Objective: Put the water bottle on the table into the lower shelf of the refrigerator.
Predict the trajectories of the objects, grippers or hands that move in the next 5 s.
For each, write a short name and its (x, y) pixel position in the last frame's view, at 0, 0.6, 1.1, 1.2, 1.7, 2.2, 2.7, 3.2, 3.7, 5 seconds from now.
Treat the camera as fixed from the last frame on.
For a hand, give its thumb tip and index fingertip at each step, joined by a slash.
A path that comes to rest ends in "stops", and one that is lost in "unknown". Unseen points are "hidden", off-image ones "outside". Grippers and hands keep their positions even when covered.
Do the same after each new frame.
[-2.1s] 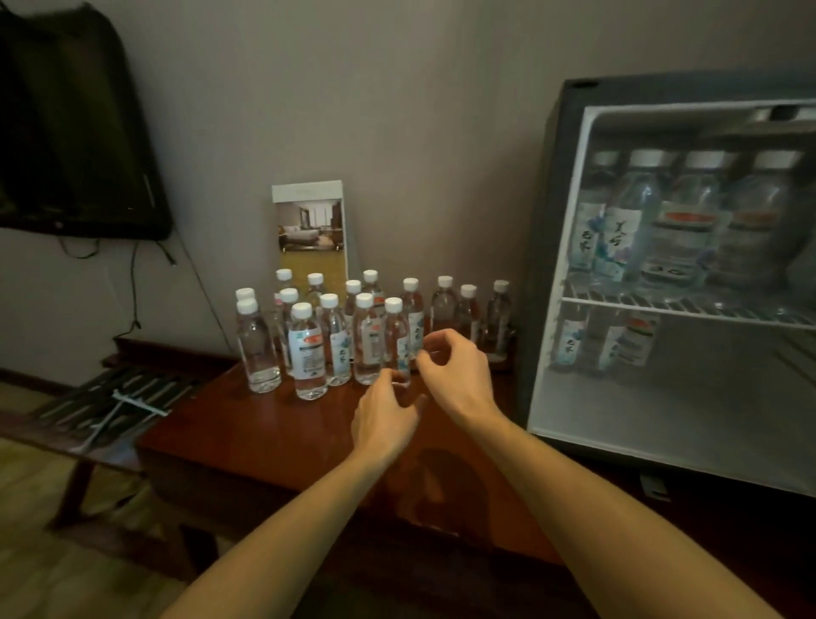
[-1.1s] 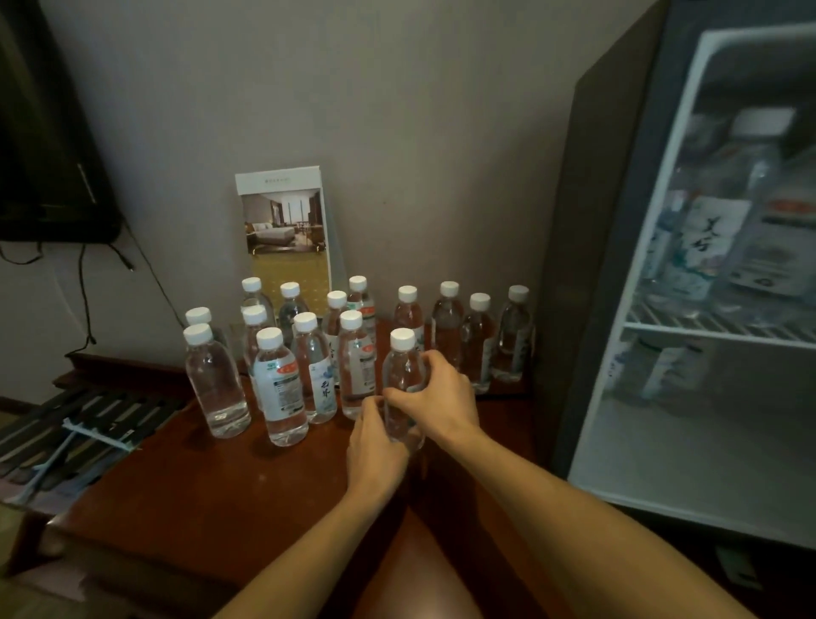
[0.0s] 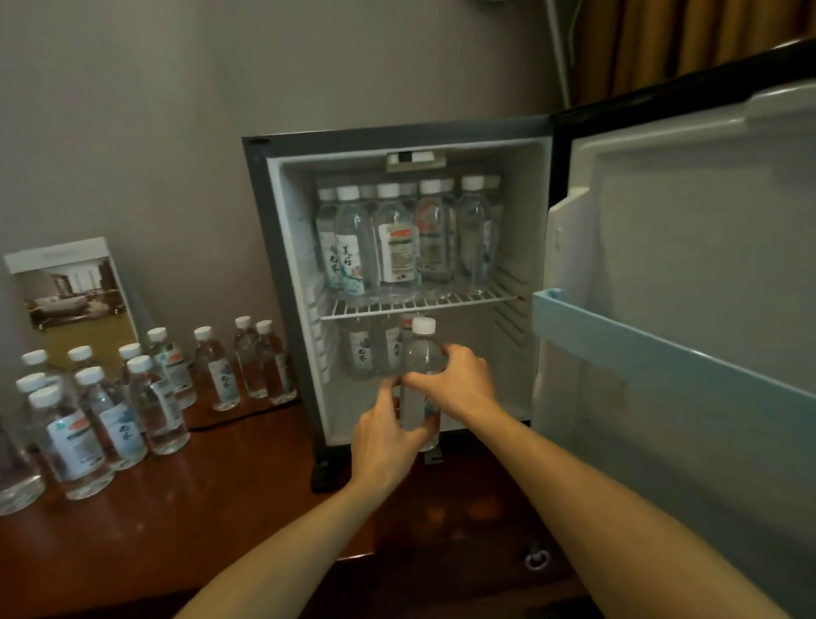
clear water bottle with white cap: (423, 383) (454, 351) (452, 342) (451, 340) stops
clear water bottle with white cap: (157, 406) (157, 406) (157, 406) (157, 406) (157, 406) (157, 406) (157, 406) (157, 406) (171, 403) (466, 350)
left hand: (444, 411)/(406, 376) (460, 383)/(443, 357) (445, 364)/(444, 364) (446, 364)/(446, 366) (437, 367)/(443, 367) (341, 382)/(345, 383) (163, 429)/(152, 425) (153, 455)/(142, 442) (190, 429)/(166, 418) (475, 388)/(458, 373)
right hand: (399, 375)/(421, 365) (434, 351)/(454, 337) (450, 350)/(463, 340) (451, 349)/(459, 341) (439, 354)/(451, 344) (345, 360)/(345, 351) (175, 422)/(188, 388) (136, 412)/(167, 376) (142, 402)/(167, 373) (442, 342)/(465, 338)

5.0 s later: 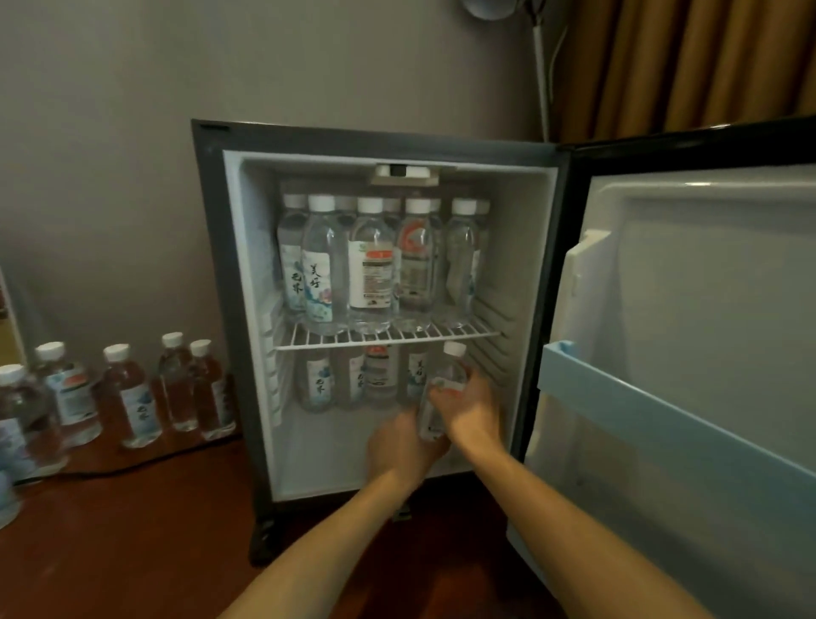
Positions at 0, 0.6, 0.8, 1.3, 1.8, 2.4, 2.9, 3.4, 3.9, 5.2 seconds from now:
clear water bottle with white cap: (444, 389) (448, 367) stops
clear water bottle with white cap: outside outside outside outside outside outside outside outside outside (373, 431)
left hand: (451, 434)/(431, 413) (434, 385)/(420, 378) (439, 388)/(435, 392) (430, 400)/(440, 407) (350, 412)/(363, 393) outside outside outside outside (394, 445)/(369, 429)
right hand: (419, 381)/(442, 376) (433, 368)/(450, 359) (444, 378)/(452, 383) (437, 388)/(445, 389) (364, 400)/(361, 403) (18, 475)/(37, 454) outside outside outside (365, 420)/(373, 400)

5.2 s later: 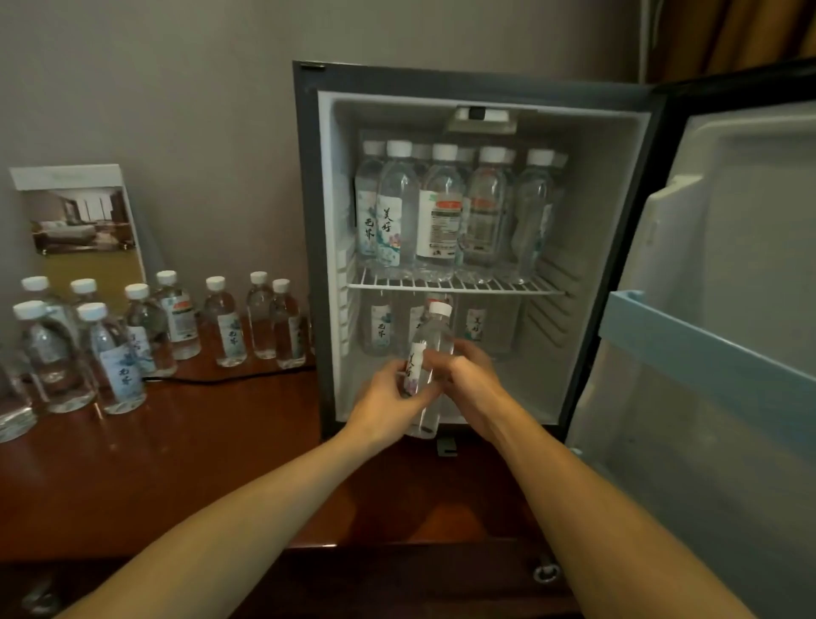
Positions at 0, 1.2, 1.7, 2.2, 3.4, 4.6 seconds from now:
clear water bottle with white cap: (428, 370) (394, 327) stops
clear water bottle with white cap: (112, 359) (112, 359) (112, 359) (112, 359) (109, 353) (337, 374)
left hand: (448, 381)/(425, 367) (396, 347)/(383, 336) (384, 362)/(384, 349) (222, 381)/(217, 381) (122, 394)/(101, 374) (352, 422)/(327, 401)
right hand: (422, 359)/(430, 344) (386, 328)/(415, 319) (377, 337)/(394, 322) (225, 349)/(241, 333) (80, 372)/(114, 351) (305, 384)/(349, 373)

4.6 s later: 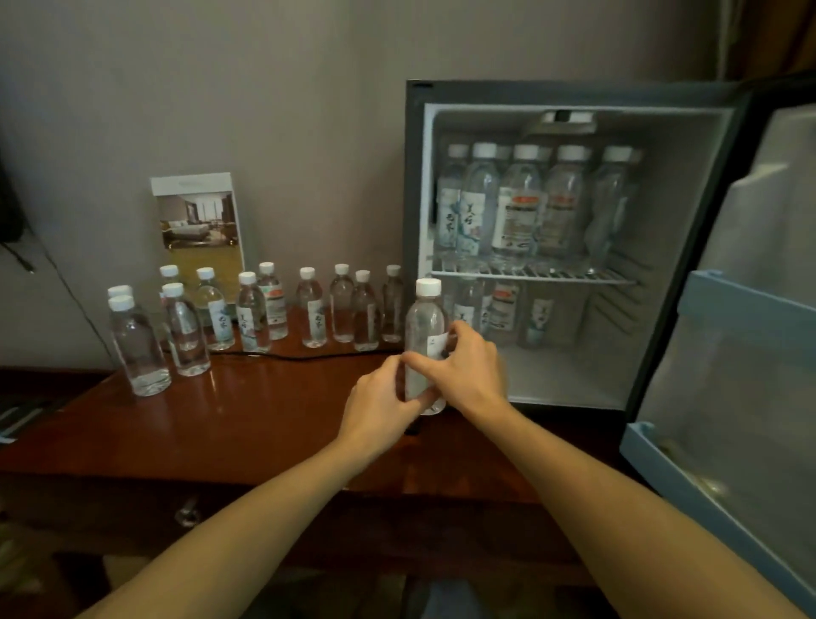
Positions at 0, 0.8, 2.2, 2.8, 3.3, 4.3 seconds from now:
clear water bottle with white cap: (427, 346) (511, 324) (485, 318) stops
left hand: (441, 386)/(416, 370) (503, 358)/(466, 319) (482, 362)/(458, 326) (325, 348)/(326, 347) (170, 370)/(149, 360) (155, 382)/(133, 364)
right hand: (403, 351)/(436, 346) (491, 325)/(516, 322) (479, 325)/(487, 326) (319, 312)/(319, 312) (169, 347)/(179, 334) (115, 353)/(150, 321)

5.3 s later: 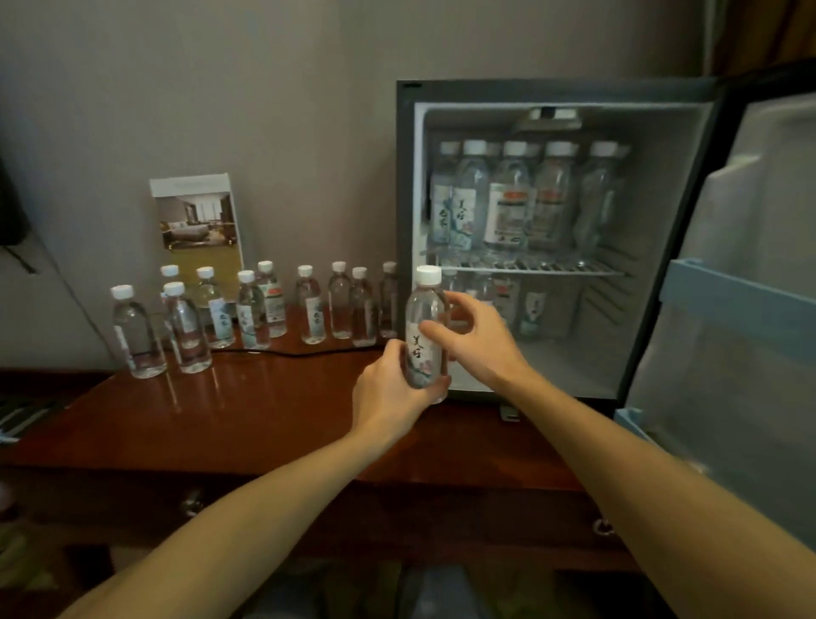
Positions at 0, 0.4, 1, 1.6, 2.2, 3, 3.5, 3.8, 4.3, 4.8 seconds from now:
clear water bottle with white cap: (426, 333) (516, 319) (518, 316) (506, 308) stops
clear water bottle with white cap: (186, 328) (186, 328) (186, 328) (186, 328) (186, 328) (186, 328) (184, 326) (201, 336) (295, 340) (449, 343)
left hand: (453, 378)/(420, 361) (524, 358)/(496, 334) (518, 349)/(500, 327) (506, 346)/(503, 334) (403, 341)/(394, 346) (189, 381)/(168, 366) (198, 354)/(178, 339) (212, 366)/(199, 353) (306, 375)/(292, 355) (469, 382)/(452, 362)
right hand: (418, 324)/(432, 297) (495, 321)/(512, 319) (499, 318)/(518, 313) (492, 319)/(508, 332) (411, 302)/(418, 303) (180, 342)/(210, 318) (171, 340)/(189, 321) (189, 352)/(203, 332) (283, 357)/(292, 333) (449, 354)/(462, 320)

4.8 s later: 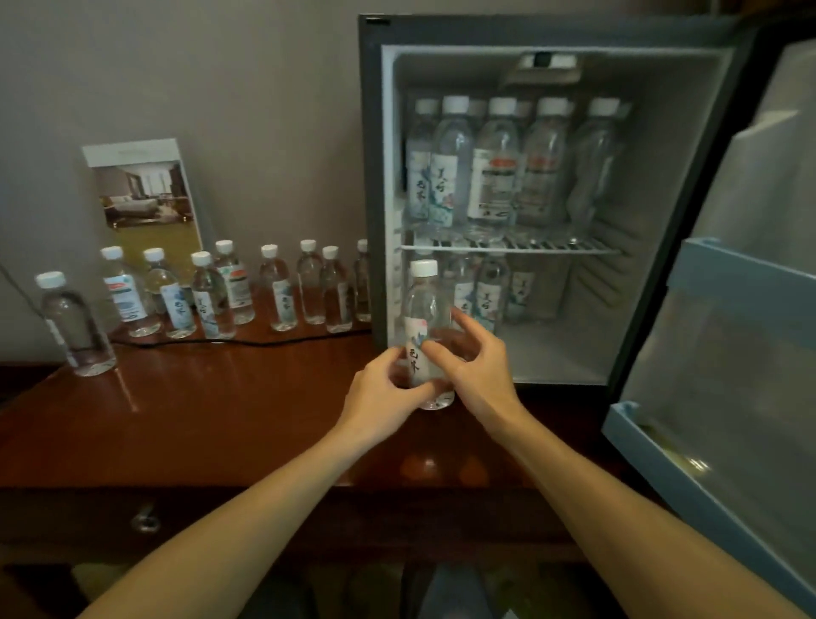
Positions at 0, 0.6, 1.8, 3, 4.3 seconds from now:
clear water bottle with white cap: (428, 334) (534, 309) (525, 296) stops
clear water bottle with white cap: (74, 324) (74, 324) (74, 324) (74, 324) (197, 309)
left hand: (451, 379)/(432, 355) (522, 351)/(510, 325) (494, 331)/(497, 330) (93, 366)/(53, 364) (209, 344)/(194, 324)
right hand: (428, 347)/(443, 309) (517, 316)/(552, 309) (511, 304)/(530, 293) (97, 348)/(123, 326) (175, 315)/(197, 296)

